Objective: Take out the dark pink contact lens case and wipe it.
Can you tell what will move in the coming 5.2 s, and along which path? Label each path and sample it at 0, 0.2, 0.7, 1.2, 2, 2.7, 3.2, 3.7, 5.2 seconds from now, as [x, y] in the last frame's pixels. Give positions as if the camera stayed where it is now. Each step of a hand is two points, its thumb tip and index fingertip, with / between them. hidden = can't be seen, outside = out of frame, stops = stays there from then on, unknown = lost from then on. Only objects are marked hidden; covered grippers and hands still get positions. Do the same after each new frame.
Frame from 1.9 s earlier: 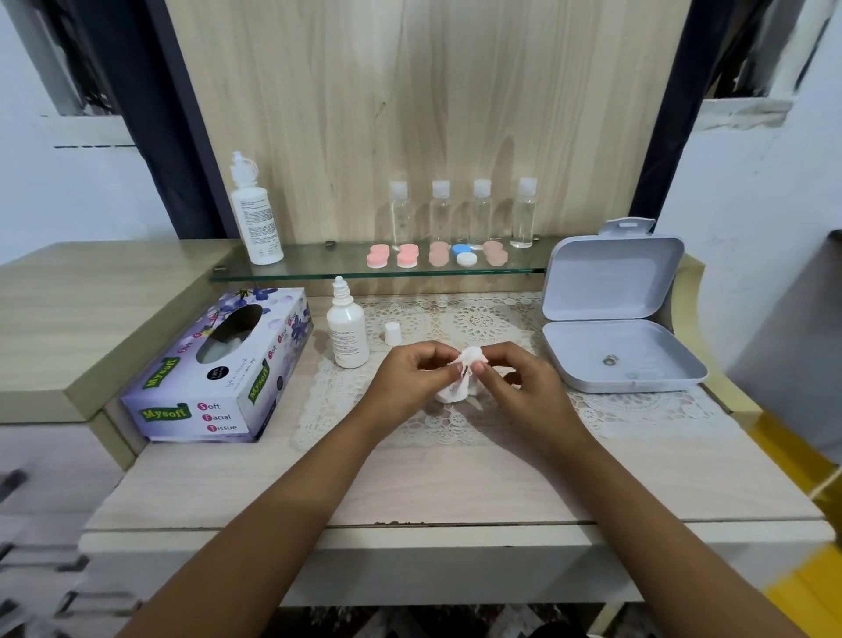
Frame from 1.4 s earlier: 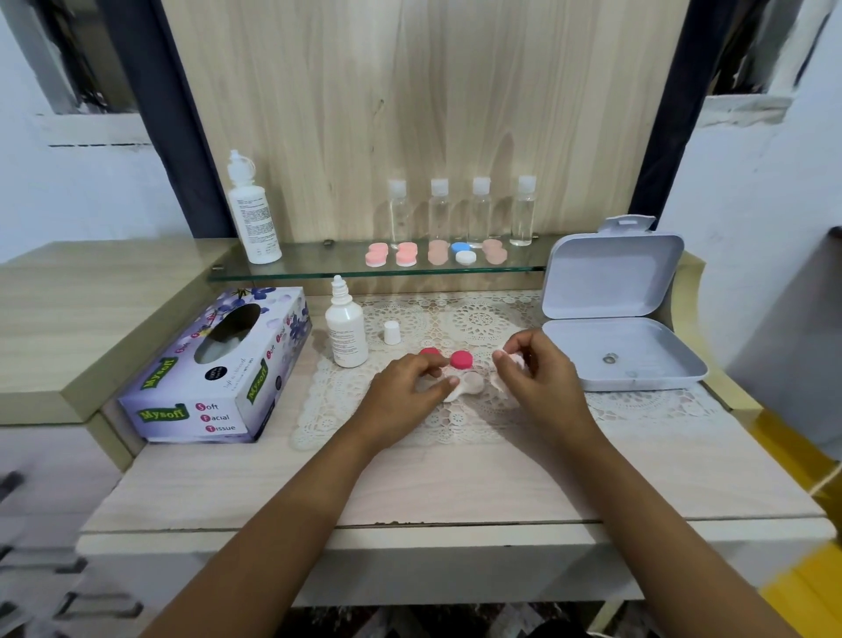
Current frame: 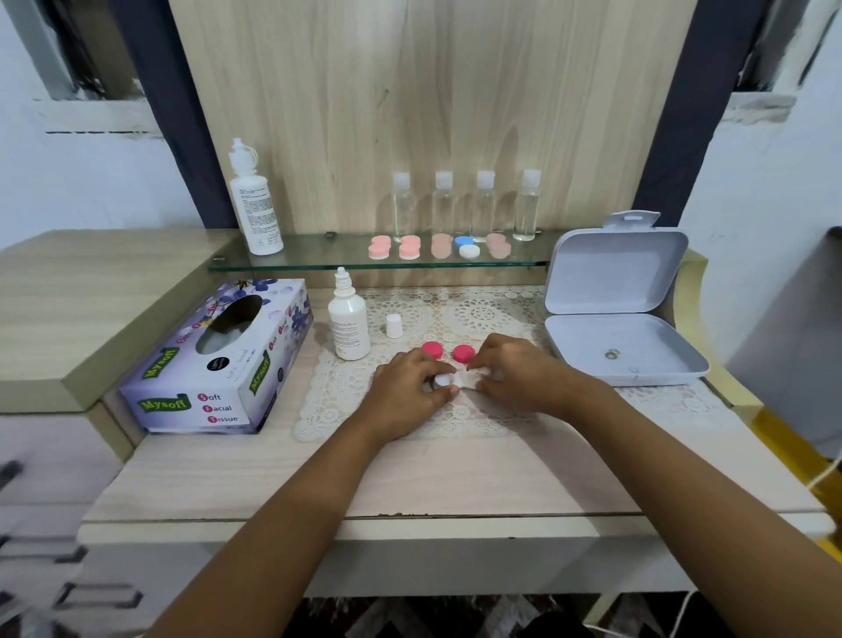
crumpled white tissue: [470, 378] [470, 378] [471, 377] [469, 379] [487, 364] [492, 344] [473, 344] [468, 347] [458, 362]
white contact lens case base: [454, 379] [455, 379] [454, 379] [452, 380] [461, 373] [457, 360] [451, 360] [450, 359] [444, 362]
left hand: [456, 383]/[456, 367] [456, 382]/[456, 367] [456, 381]/[457, 366] [455, 382]/[457, 368] [450, 363]/[455, 359] [458, 377]/[456, 349] [456, 376]/[453, 348] [455, 379]/[453, 345] [455, 384]/[458, 348]
right hand: [472, 380]/[461, 364] [475, 379]/[462, 363] [475, 382]/[460, 368] [475, 375]/[459, 359] [472, 358]/[470, 358] [489, 335]/[479, 333] [469, 356]/[465, 327] [479, 354]/[472, 342] [474, 360]/[456, 354]

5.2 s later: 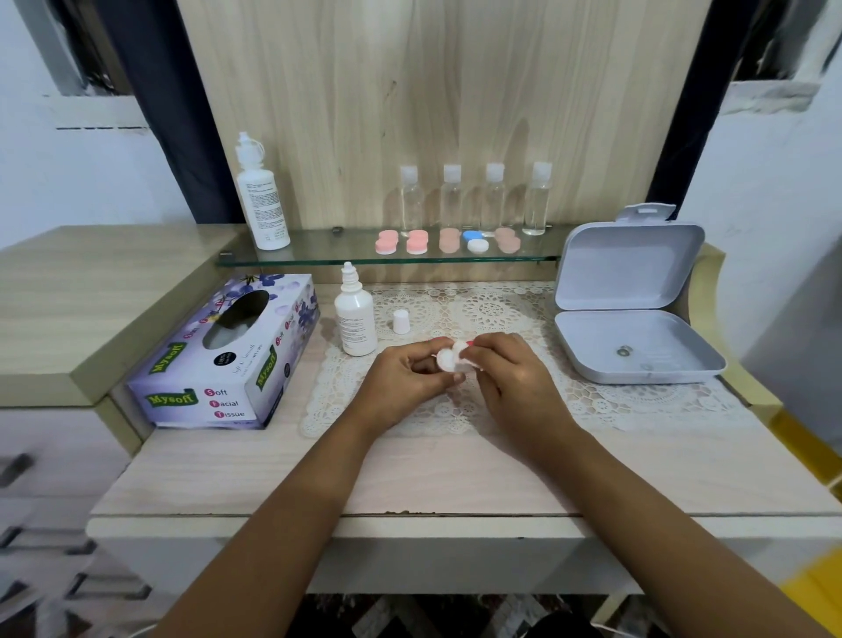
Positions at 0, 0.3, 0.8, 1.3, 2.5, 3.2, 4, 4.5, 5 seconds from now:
crumpled white tissue: [466, 358] [468, 361] [481, 348] [448, 355] [497, 350] [498, 351] [493, 354] [497, 361] [503, 363]
white contact lens case base: [451, 358] [452, 356] [454, 354] [440, 364] [460, 359] [458, 353] [460, 367] stops
left hand: [463, 381]/[466, 344] [461, 379]/[462, 344] [460, 376]/[462, 343] [462, 382]/[469, 349] [460, 377]/[463, 343] [448, 361]/[464, 330] [449, 374]/[450, 349] [449, 379]/[444, 346] [451, 383]/[447, 344]
right hand: [482, 356]/[463, 350] [482, 362]/[467, 355] [497, 354]/[482, 346] [458, 361]/[444, 358] [496, 350]/[481, 346] [479, 354]/[486, 349] [482, 356]/[481, 354] [502, 367]/[498, 369] [514, 367]/[505, 367]

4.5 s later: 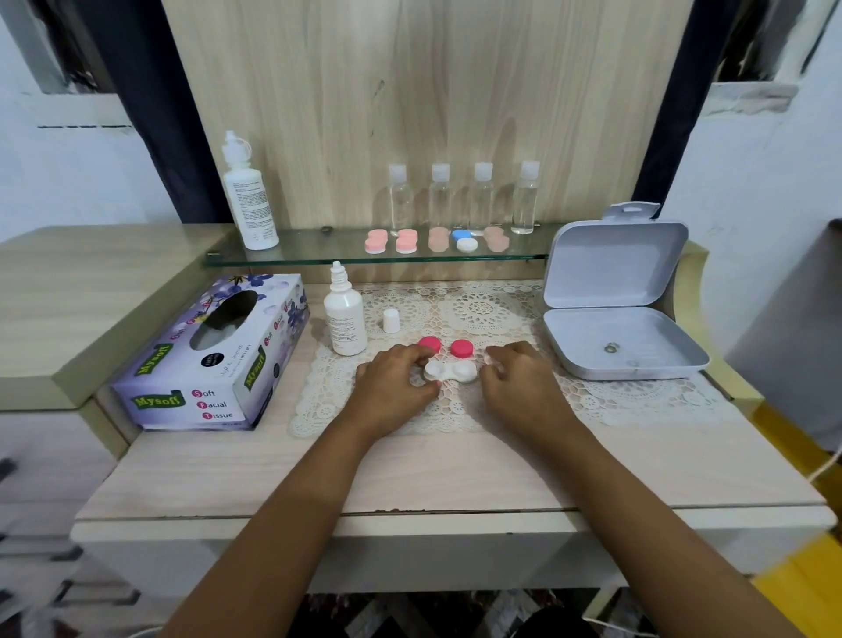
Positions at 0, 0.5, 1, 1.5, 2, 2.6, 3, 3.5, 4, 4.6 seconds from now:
crumpled white tissue: [487, 359] [492, 360] [457, 350] [336, 382] [122, 461] outside outside outside hidden hidden
left hand: [439, 377]/[434, 344] [441, 381]/[437, 343] [399, 388]/[401, 358] [285, 439]/[294, 398] [84, 537]/[107, 483] outside outside outside outside outside
right hand: [491, 365]/[488, 367] [504, 364]/[495, 365] [476, 348]/[464, 331] [350, 377]/[341, 360] [139, 449]/[133, 431] outside outside outside outside outside

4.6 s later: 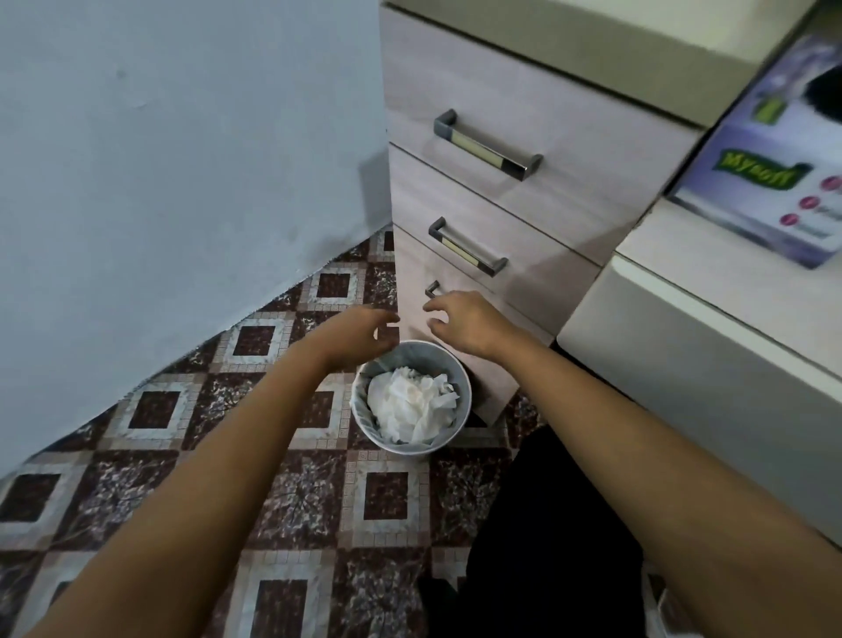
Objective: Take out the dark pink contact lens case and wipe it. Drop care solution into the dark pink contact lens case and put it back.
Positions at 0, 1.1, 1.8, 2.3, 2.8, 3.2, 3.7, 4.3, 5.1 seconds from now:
left hand: [398, 335]/[400, 316] [748, 192]/[775, 106] outside outside outside outside outside outside outside
right hand: [430, 318]/[424, 304] outside/[816, 157] outside outside outside outside outside outside outside

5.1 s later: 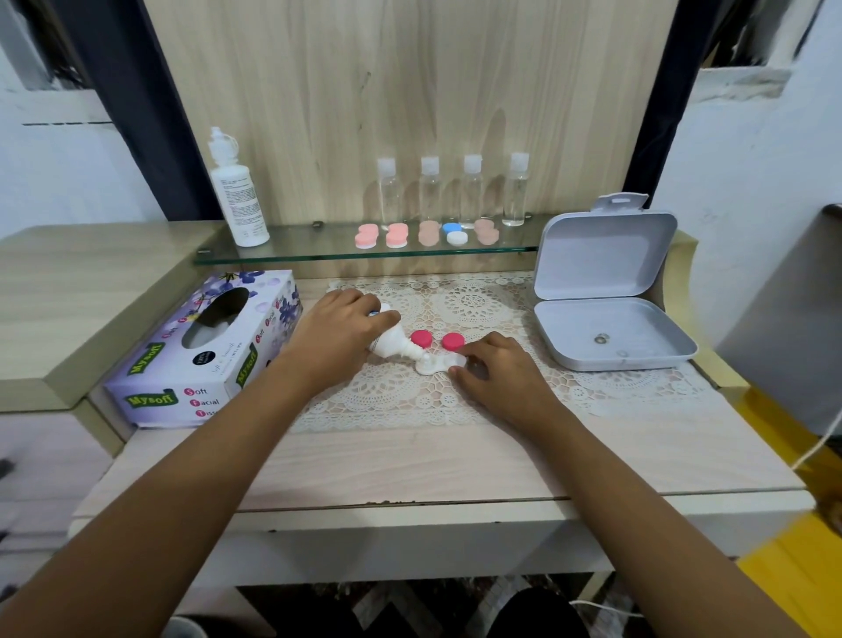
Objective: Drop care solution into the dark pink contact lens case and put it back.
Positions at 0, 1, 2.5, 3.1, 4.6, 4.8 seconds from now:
small white solution bottle: [391, 341] [391, 340] [421, 341] [420, 340] [404, 325] [385, 306]
left hand: [354, 356]/[383, 323] [357, 353]/[386, 320] [392, 356]/[413, 320] [393, 354]/[415, 319] [411, 345]/[407, 303] [400, 329]/[387, 291]

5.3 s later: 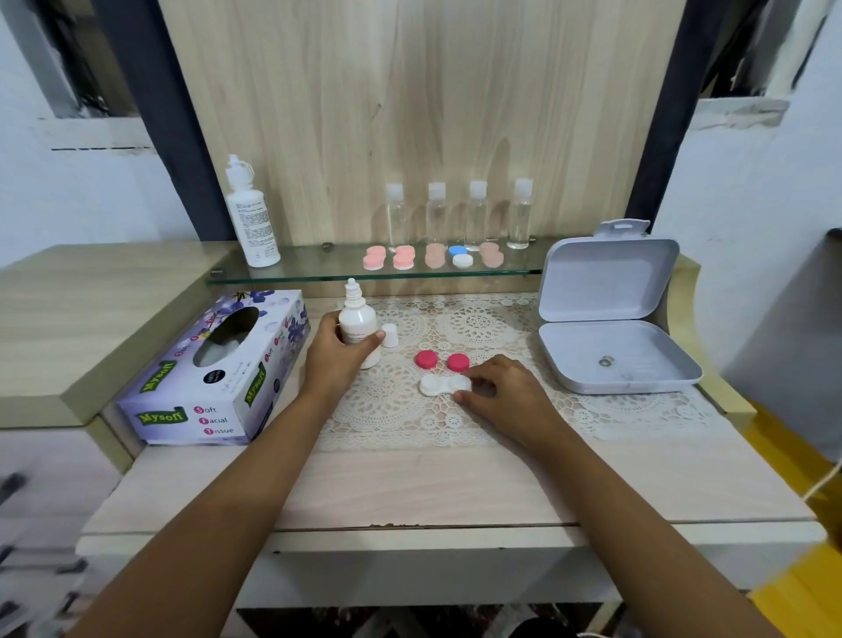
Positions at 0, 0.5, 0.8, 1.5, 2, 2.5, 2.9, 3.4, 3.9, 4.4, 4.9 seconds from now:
dark pink lens case cap: [426, 359] [426, 359] [426, 359] [425, 361] [430, 368] [431, 381] stops
left hand: [384, 332]/[356, 314] [378, 336]/[329, 297] [423, 342]/[420, 317] [430, 363]/[427, 352] [434, 371]/[437, 351] [438, 388]/[438, 369] [443, 392]/[424, 380] [436, 390]/[444, 357] [442, 394]/[428, 379] [443, 395]/[435, 364] [435, 389]/[437, 358]

